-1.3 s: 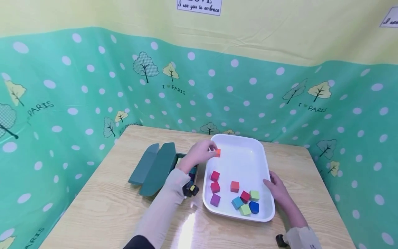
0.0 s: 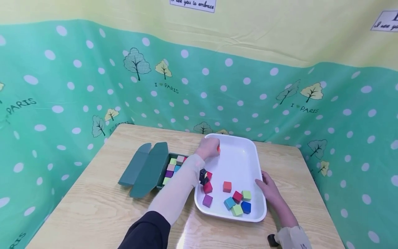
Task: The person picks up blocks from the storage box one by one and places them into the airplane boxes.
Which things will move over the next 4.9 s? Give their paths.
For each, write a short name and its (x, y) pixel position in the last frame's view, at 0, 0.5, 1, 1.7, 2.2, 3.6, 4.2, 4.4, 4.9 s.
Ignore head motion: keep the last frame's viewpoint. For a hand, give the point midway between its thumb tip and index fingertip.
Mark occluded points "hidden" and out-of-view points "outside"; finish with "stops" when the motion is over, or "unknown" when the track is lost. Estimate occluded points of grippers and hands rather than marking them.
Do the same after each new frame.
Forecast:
orange block: (219, 149) (220, 147) (203, 145) (171, 151) (169, 156) (173, 154) (173, 157) stops
left hand: (214, 153) (218, 151) (202, 148) (171, 154) (169, 158) (171, 155) (172, 159) (172, 160) (167, 156)

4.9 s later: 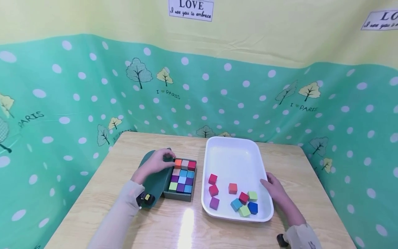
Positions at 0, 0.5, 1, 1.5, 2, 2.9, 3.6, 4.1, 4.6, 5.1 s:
orange block: (233, 188) (233, 188) (233, 188) (233, 188) (236, 186) (202, 164) (189, 169) stops
left hand: (172, 161) (196, 151) (232, 180) (231, 189) (232, 189) (200, 167) (186, 172) stops

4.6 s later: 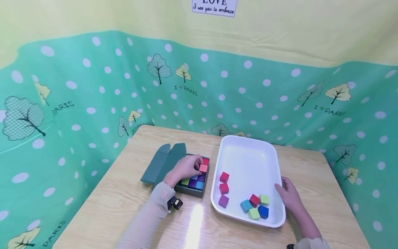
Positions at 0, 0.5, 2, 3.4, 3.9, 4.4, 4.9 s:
light green block: (264, 200) (264, 200) (267, 199) (269, 187) (233, 165) (196, 159) (194, 164)
left hand: (200, 171) (199, 170) (267, 205) (267, 190) (230, 168) (194, 162) (191, 165)

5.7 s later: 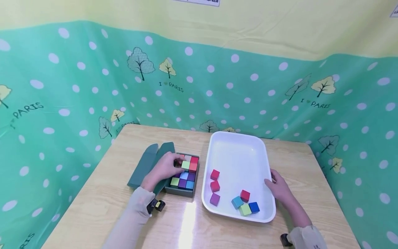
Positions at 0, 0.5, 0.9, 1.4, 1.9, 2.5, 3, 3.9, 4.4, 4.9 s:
red block: (245, 196) (245, 196) (245, 196) (245, 196) (245, 196) (247, 190) (252, 183) (193, 162) (176, 160) (177, 162)
left hand: (182, 167) (183, 167) (183, 166) (223, 168) (249, 195) (246, 195) (251, 188) (194, 165) (175, 162) (176, 163)

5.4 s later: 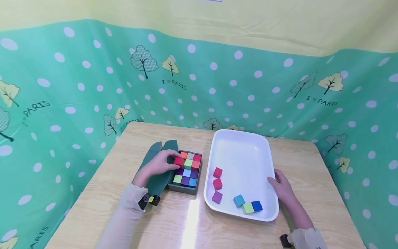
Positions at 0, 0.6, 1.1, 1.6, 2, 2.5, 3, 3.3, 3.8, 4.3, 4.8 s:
dark blue block: (257, 205) (257, 205) (257, 205) (257, 205) (257, 205) (257, 205) (257, 205) (260, 207) (258, 201) (259, 195) (255, 185)
left hand: (177, 164) (177, 163) (179, 163) (177, 164) (199, 168) (257, 188) (257, 206) (258, 209) (256, 203) (256, 199) (252, 187)

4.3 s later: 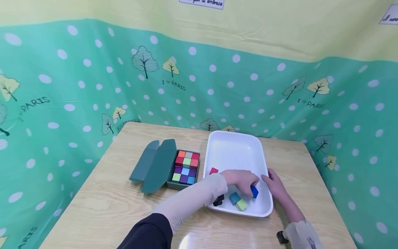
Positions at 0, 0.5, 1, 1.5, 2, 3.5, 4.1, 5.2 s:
dark blue block: (254, 192) (252, 182) (230, 162) (195, 159) (189, 165) (193, 170) hidden (193, 169)
left hand: (252, 195) (249, 183) (226, 166) (192, 162) (187, 167) (190, 172) (208, 169) (239, 207)

